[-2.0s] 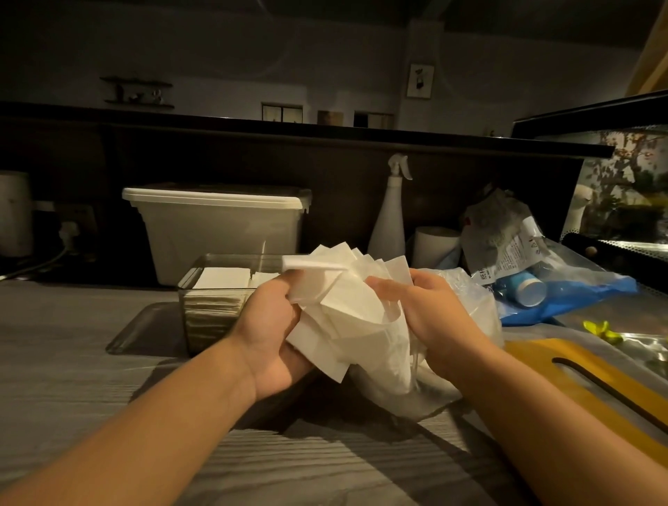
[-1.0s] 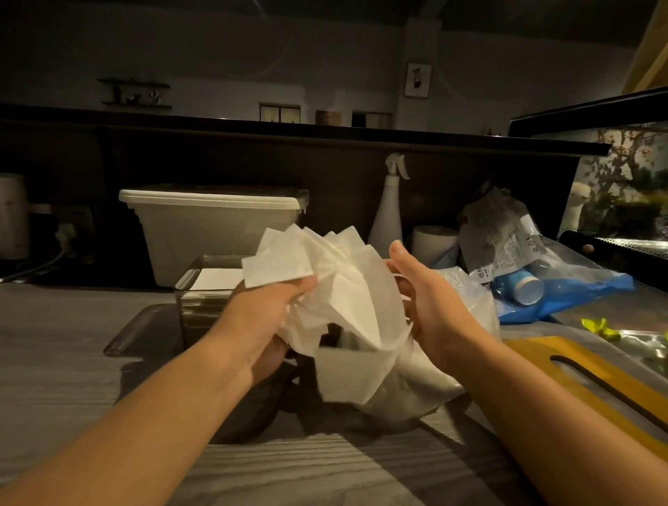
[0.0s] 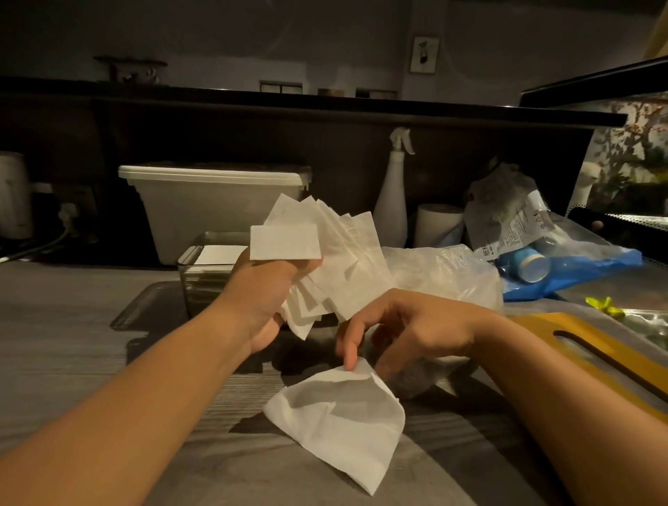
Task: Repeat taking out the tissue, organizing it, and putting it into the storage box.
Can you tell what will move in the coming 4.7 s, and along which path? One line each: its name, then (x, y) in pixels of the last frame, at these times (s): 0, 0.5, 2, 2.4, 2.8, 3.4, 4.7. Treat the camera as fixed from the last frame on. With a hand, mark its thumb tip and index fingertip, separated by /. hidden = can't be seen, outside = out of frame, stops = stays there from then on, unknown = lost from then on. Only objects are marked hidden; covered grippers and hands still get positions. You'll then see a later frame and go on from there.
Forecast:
bunch of white folded tissues: (318, 261) (318, 252) (351, 332) (362, 337) (365, 340) (341, 291) (341, 307)
single white tissue: (341, 423) (336, 346) (372, 282) (358, 284) (361, 284) (415, 249) hidden
left hand: (322, 253)/(312, 231) (325, 252)/(319, 236) (353, 289)/(357, 282) (369, 305)/(376, 269) (364, 303)/(371, 273) (350, 291)/(337, 235) (349, 301)/(349, 250)
right hand: (373, 367)/(345, 360) (361, 299)/(358, 298) (390, 241)/(383, 238) (372, 241)/(371, 239) (374, 240)/(375, 238) (417, 211)/(418, 201) (352, 279)/(344, 245)

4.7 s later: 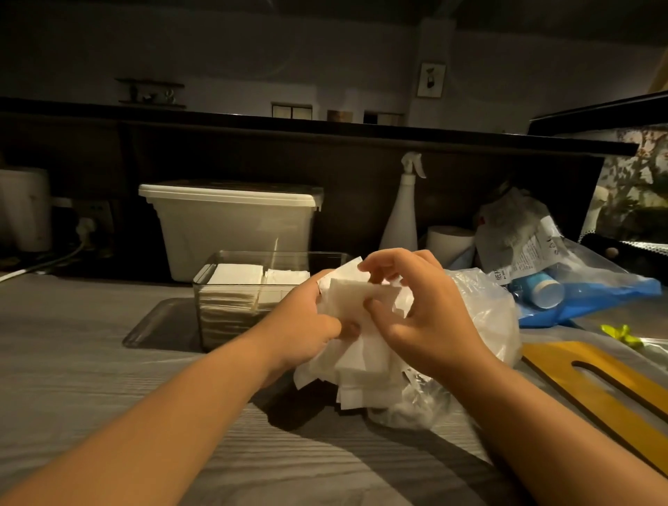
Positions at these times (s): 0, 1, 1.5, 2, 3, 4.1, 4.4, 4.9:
bunch of white folded tissues: (355, 332) (370, 306) (356, 311) (353, 308) (341, 304) (348, 292) stops
left hand: (363, 325)/(363, 273) (361, 333)/(349, 275) (349, 337)/(348, 261) (360, 306)/(346, 244) (333, 267)/(323, 244) (336, 266)/(330, 234) (333, 264)/(328, 235) (328, 264)/(319, 231)
right hand: (366, 303)/(359, 269) (434, 257)/(431, 265) (368, 287)/(369, 275) (364, 282)/(378, 252) (362, 303)/(354, 271) (369, 285)/(373, 263) (370, 285)/(377, 274) (384, 281)/(389, 277)

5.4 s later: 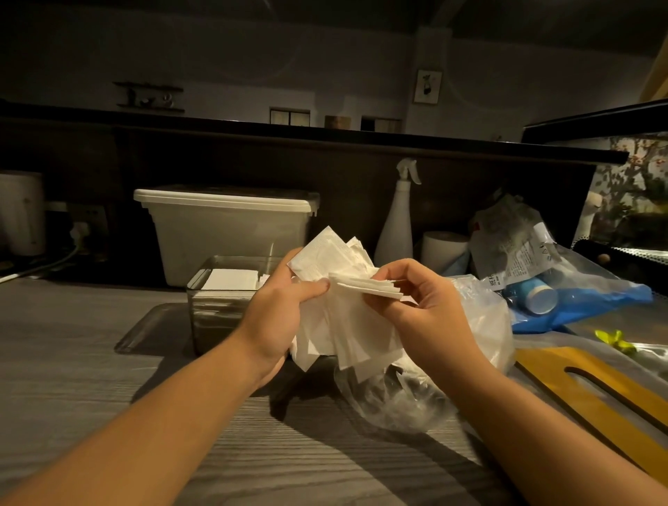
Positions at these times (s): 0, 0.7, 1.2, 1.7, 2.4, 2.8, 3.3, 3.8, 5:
bunch of white folded tissues: (342, 303) (334, 298) (338, 298) (351, 324) (355, 330) (365, 311) (354, 294) (349, 307) (315, 281)
single white tissue: hidden hidden hidden hidden hidden hidden (367, 385) (367, 385) (378, 369)
left hand: (327, 273)/(332, 244) (344, 295)/(321, 241) (305, 263)/(316, 254) (339, 301)/(356, 277) (368, 334)/(359, 273) (356, 325)/(350, 258) (334, 289)/(320, 243) (333, 268)/(346, 253) (323, 276)/(305, 242)
right hand: (366, 289)/(367, 283) (353, 303)/(359, 288) (362, 300)/(386, 263) (362, 303)/(367, 279) (362, 306)/(362, 279) (397, 296)/(399, 271) (398, 295)/(400, 265) (360, 301)/(363, 282) (376, 330)/(371, 326)

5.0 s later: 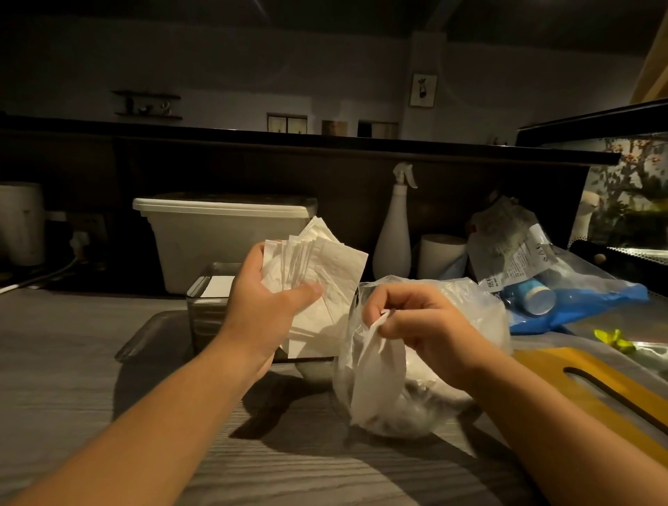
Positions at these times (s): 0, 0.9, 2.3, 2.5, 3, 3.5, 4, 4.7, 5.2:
bunch of white folded tissues: (313, 287) (323, 295) (340, 301) (338, 303) (351, 303) (336, 297) (363, 310) (344, 306) (342, 312)
single white tissue: (377, 373) (337, 290) hidden hidden hidden hidden hidden hidden hidden
left hand: (321, 281)/(303, 249) (326, 277)/(306, 247) (316, 262)/(318, 262) (323, 260)/(313, 257) (327, 271)/(313, 255) (292, 260)/(296, 234) (343, 284)/(334, 260) (340, 286)/(324, 246) (343, 281)/(332, 256)
right hand: (374, 334)/(369, 331) (361, 295)/(370, 279) (374, 275)/(377, 270) (372, 276)/(375, 277) (396, 270)/(399, 267) (376, 294)/(366, 282) (396, 263)/(397, 268) (364, 284)/(377, 277) (351, 297)/(374, 288)

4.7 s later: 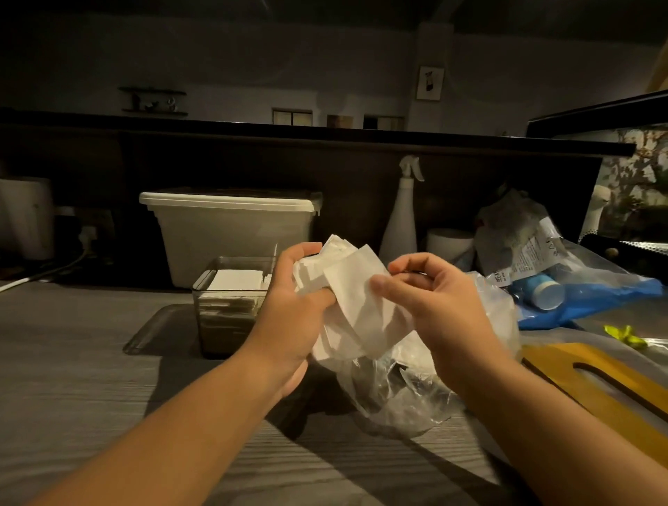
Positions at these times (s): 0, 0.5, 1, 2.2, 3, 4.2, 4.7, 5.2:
left hand: (346, 279)/(329, 239) (349, 274)/(338, 249) (355, 293)/(334, 241) (322, 279)/(332, 244) (333, 286)/(333, 247) (362, 296)/(338, 232) (360, 296)/(339, 233) (328, 279)/(331, 238)
right hand: (371, 277)/(384, 270) (357, 291)/(380, 282) (352, 296)/(380, 266) (377, 276)/(379, 273) (411, 270)/(406, 271) (350, 298)/(368, 265) (353, 299)/(366, 293) (376, 283)/(374, 284)

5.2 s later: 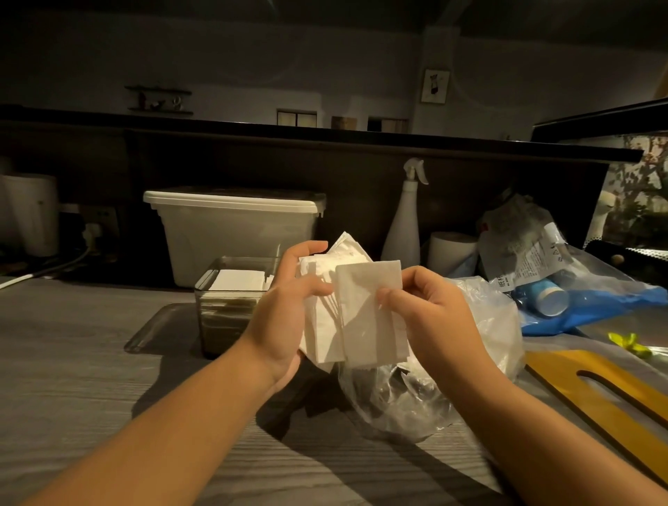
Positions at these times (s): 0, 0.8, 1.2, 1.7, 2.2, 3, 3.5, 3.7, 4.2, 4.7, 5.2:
left hand: (331, 281)/(334, 240) (333, 288)/(334, 240) (346, 296)/(342, 241) (341, 286)/(330, 234) (319, 270)/(325, 215) (325, 282)/(326, 223) (350, 298)/(332, 221) (333, 276)/(320, 219) (331, 269)/(313, 216) (333, 275)/(330, 221) (333, 277)/(330, 221)
right hand: (379, 286)/(377, 287) (381, 296)/(389, 281) (367, 294)/(386, 273) (357, 294)/(369, 289) (362, 297)/(361, 305) (363, 295)/(365, 291) (355, 299)/(376, 277) (356, 300)/(379, 277) (370, 297)/(373, 277) (361, 295)/(370, 273) (360, 305)/(372, 285)

